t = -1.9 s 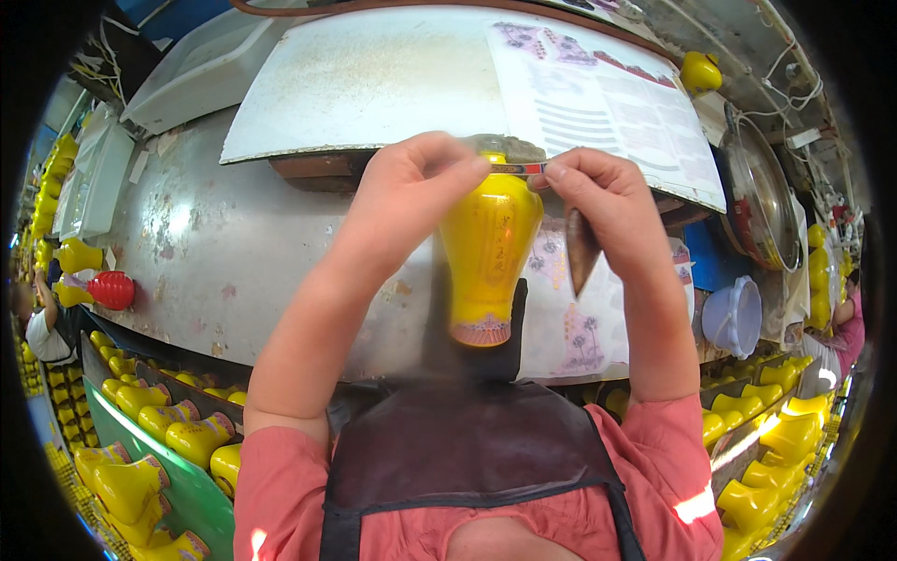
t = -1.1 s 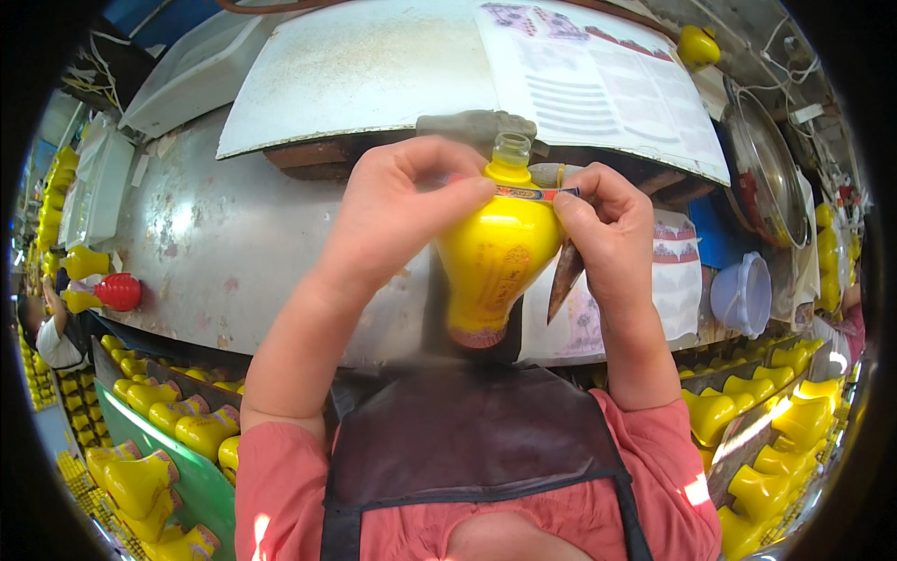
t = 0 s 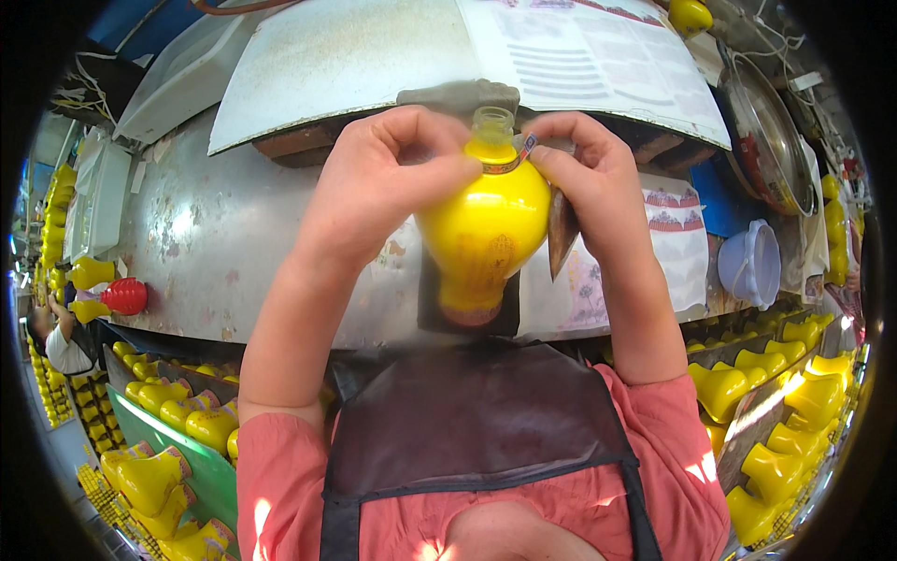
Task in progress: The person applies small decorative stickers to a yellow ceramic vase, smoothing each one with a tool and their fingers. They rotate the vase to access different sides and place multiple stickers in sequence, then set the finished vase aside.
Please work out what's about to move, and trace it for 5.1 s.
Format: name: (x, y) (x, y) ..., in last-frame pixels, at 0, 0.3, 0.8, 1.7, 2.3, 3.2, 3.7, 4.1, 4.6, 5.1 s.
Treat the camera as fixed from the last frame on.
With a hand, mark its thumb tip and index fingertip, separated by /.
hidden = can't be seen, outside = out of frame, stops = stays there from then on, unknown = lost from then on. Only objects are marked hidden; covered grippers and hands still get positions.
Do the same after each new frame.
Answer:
red patterned sticker strip: (500, 167) (498, 155) (495, 162) (491, 175) (489, 196) (494, 192) (492, 188) (497, 192) stops
brown pointed scraper with gray tip: (562, 224) (560, 275) (579, 243) (574, 244) (579, 259) (581, 258) (578, 260) (575, 258) (559, 263) (554, 260)
left hand: (470, 166)/(455, 165) (471, 156)/(456, 155) (468, 166)/(451, 162) (468, 170)/(459, 163) (457, 175)/(457, 165) (452, 206)/(459, 179) (453, 174)/(472, 157) (508, 156)/(495, 123) (470, 196)/(478, 141) (481, 195)/(483, 151)
right hand: (537, 153)/(524, 137) (524, 212)/(530, 147) (528, 161)/(511, 131) (514, 171)/(504, 150) (515, 197)/(501, 162) (519, 194)/(506, 159) (516, 189)/(515, 164) (516, 175)/(514, 163) (531, 183)/(533, 182) (522, 179)/(521, 178)

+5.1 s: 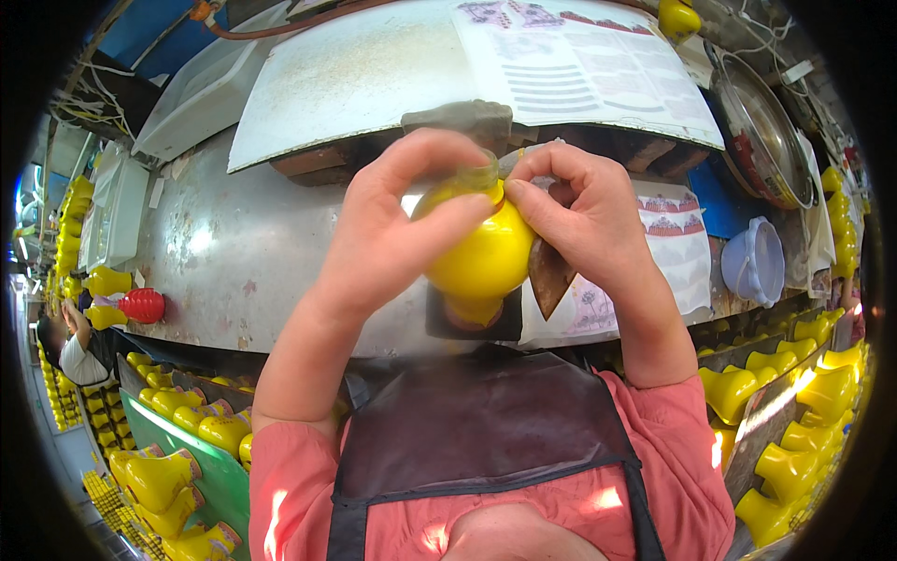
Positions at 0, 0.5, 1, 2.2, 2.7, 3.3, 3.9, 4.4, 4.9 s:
yellow ceramic vase: (476, 245) (472, 249) (464, 237) (460, 237) (462, 237) (463, 234) stops
red patterned sticker strip: (498, 203) (499, 201) (465, 201) (464, 196) (466, 193) hidden hidden (460, 178) (463, 187)
brown pointed scraper with gray tip: (549, 262) (547, 278) (556, 261) (536, 247) (533, 247) (531, 248) (530, 251) (535, 240) (541, 240)
left hand: (476, 202)/(476, 163) (475, 192)/(466, 170) (450, 171)/(450, 145) (444, 199)/(455, 146) (448, 194)/(454, 143) (454, 191)/(453, 147) (450, 188)/(458, 139) (442, 174)/(456, 122) (444, 174)/(456, 136)
right hand: (516, 188)/(516, 188) (508, 215)/(515, 195) (522, 192)/(511, 174) (489, 178)/(490, 170) (487, 175)/(491, 171) (490, 175)/(493, 172) (486, 179)/(495, 164) stops

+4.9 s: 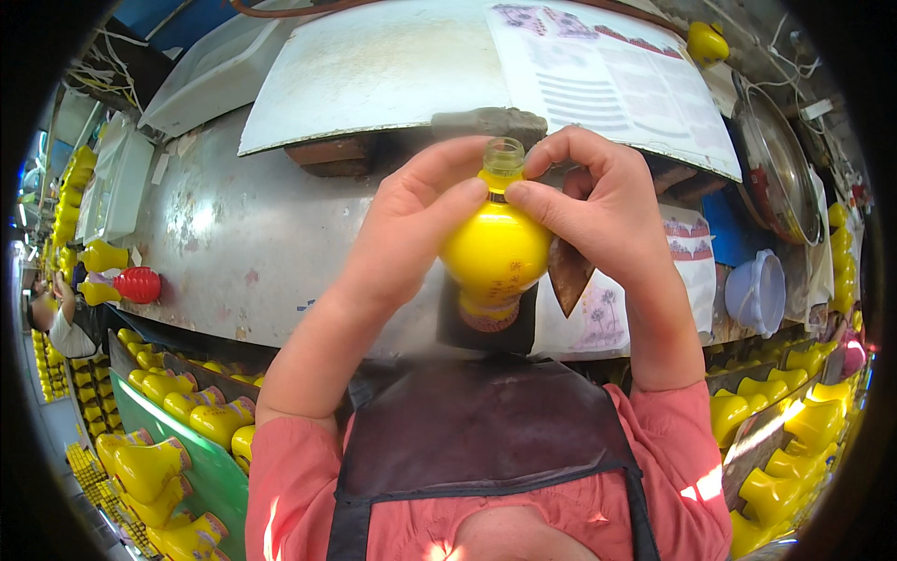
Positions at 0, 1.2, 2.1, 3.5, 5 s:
yellow ceramic vase: (495, 243) (494, 242) (487, 280) (485, 256) (485, 276)
red patterned sticker strip: (496, 198) (498, 190) (489, 246) (477, 217) hidden
brown pointed scraper with gray tip: (569, 261) (571, 287) (551, 337) (561, 274) (555, 345)
left hand: (478, 183)/(492, 143) (471, 159)/(495, 134) (490, 226)/(481, 203) (463, 220)/(463, 145) (482, 210)/(474, 181)
right hand: (519, 188)/(530, 176) (563, 224)/(543, 192) (529, 284)/(516, 261) (496, 208)/(497, 188) (534, 255)/(504, 239)

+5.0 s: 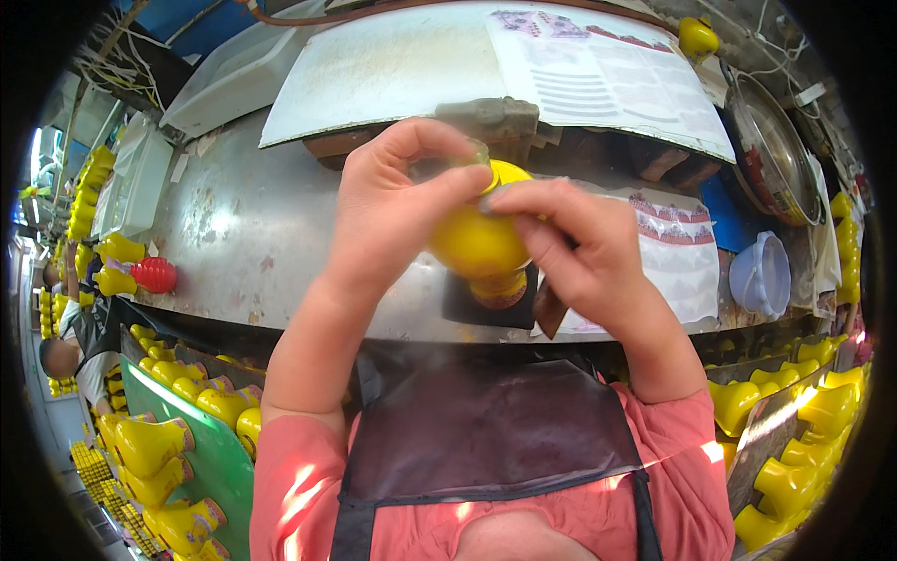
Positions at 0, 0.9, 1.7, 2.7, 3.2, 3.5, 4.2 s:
yellow ceramic vase: (484, 234) (483, 233) (493, 271) (219, 196) (219, 135) (177, 189) (180, 500)
red patterned sticker strip: hidden (483, 201) hidden hidden hidden hidden (159, 508)
brown pointed scraper with gray tip: (551, 295) (563, 287) (601, 278) (628, 296) (613, 279) (604, 232) (515, 197)
left hand: (478, 173)/(471, 150) (475, 185)/(470, 160) (510, 224)/(500, 200) (191, 153)/(187, 155) (195, 122)/(191, 128) (139, 170)/(131, 178) (145, 512)/(145, 515)
right hand: (527, 211)/(497, 195) (534, 218)/(516, 195) (555, 196)/(535, 172) (610, 230)/(604, 214) (597, 214)/(591, 211) (576, 168)/(570, 167) (455, 148)/(451, 151)

